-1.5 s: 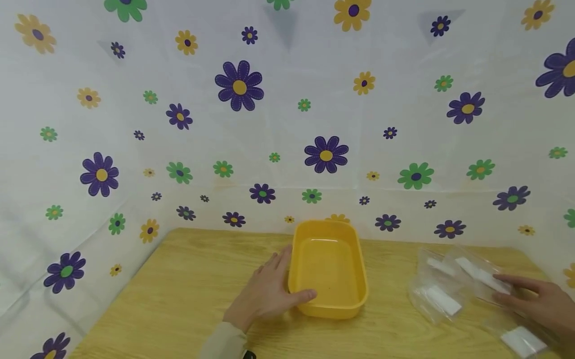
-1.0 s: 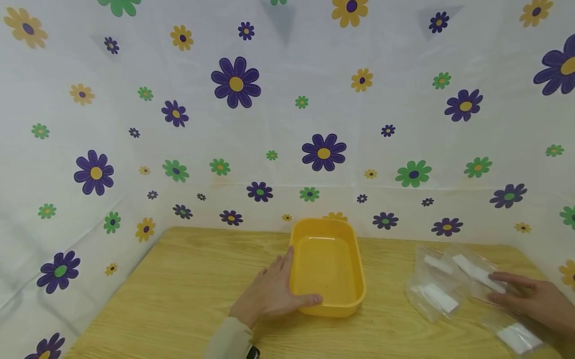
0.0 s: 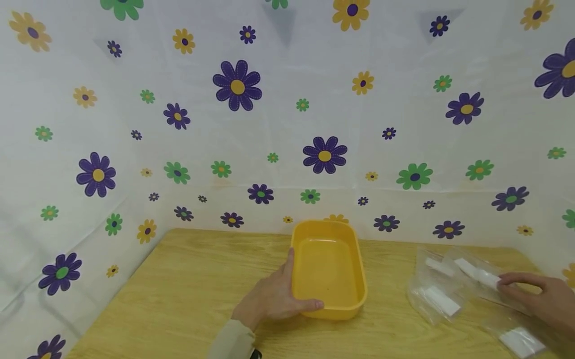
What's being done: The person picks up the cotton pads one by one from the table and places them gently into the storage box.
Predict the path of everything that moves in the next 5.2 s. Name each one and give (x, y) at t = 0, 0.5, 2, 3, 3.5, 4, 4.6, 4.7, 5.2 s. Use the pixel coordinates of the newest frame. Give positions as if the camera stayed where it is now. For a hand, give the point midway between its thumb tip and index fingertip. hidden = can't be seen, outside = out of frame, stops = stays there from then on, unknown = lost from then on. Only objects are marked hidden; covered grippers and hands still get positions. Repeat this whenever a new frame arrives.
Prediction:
cotton pad in clear zip bag: (488, 279) (468, 269) (367, 258) (339, 263) (336, 280) stops
right hand: (491, 280) (463, 267) (367, 258) (340, 263) (337, 262) (340, 259) (359, 253) (363, 252) (384, 251)

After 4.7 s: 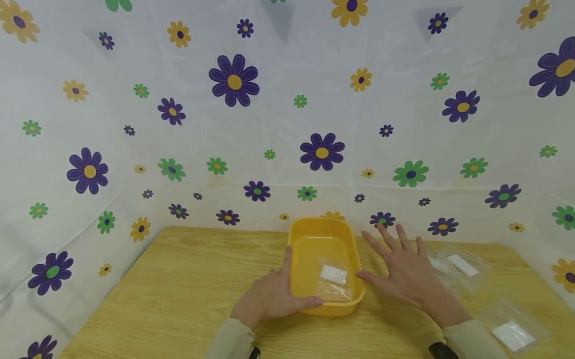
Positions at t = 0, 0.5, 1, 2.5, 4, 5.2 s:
cotton pad in clear zip bag: (463, 265) (463, 265) hidden (462, 264) (456, 265) (443, 260)
right hand: (360, 249) (381, 248) (404, 246) (453, 255) (453, 260) (439, 251)

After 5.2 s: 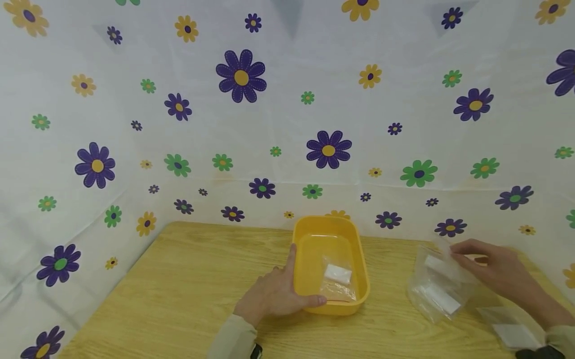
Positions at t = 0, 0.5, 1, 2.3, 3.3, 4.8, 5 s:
cotton pad in clear zip bag: (451, 262) (429, 253) (398, 244) (334, 250) (330, 260) stops
right hand: (446, 252) (424, 244) (396, 242) (337, 251) (330, 249) (363, 250) (372, 251)

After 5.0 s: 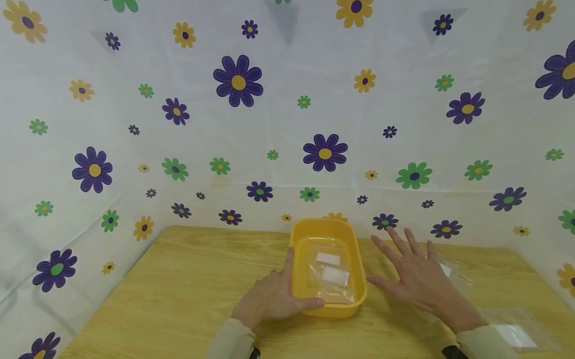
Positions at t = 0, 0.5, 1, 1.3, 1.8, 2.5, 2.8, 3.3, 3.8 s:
cotton pad in clear zip bag: (443, 268) (443, 268) (443, 268) (443, 268) (432, 266) (432, 267) (431, 267) (430, 267) (429, 262)
right hand: (368, 253) (388, 255) (408, 257) (421, 252) (427, 258) (422, 267) (422, 265) stops

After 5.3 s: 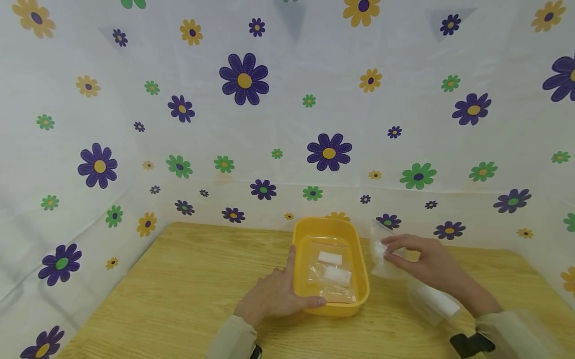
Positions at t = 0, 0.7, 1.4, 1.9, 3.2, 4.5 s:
cotton pad in clear zip bag: (384, 251) (348, 252) (330, 261) (331, 272) (333, 277) (333, 277)
right hand: (384, 255) (349, 257) (331, 265) (329, 267) (346, 259) (401, 258)

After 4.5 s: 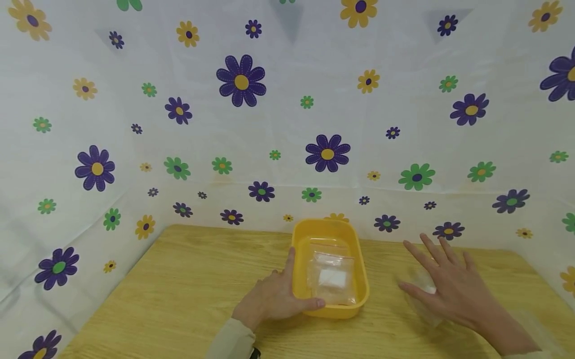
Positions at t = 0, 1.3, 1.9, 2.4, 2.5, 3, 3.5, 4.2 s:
cotton pad in clear zip bag: hidden (445, 295) (444, 294) (441, 291) (442, 291) (442, 292) (445, 291) (444, 283)
right hand: (400, 259) (429, 297) (437, 276) (431, 285) (431, 285) (436, 286) (438, 285) (439, 273)

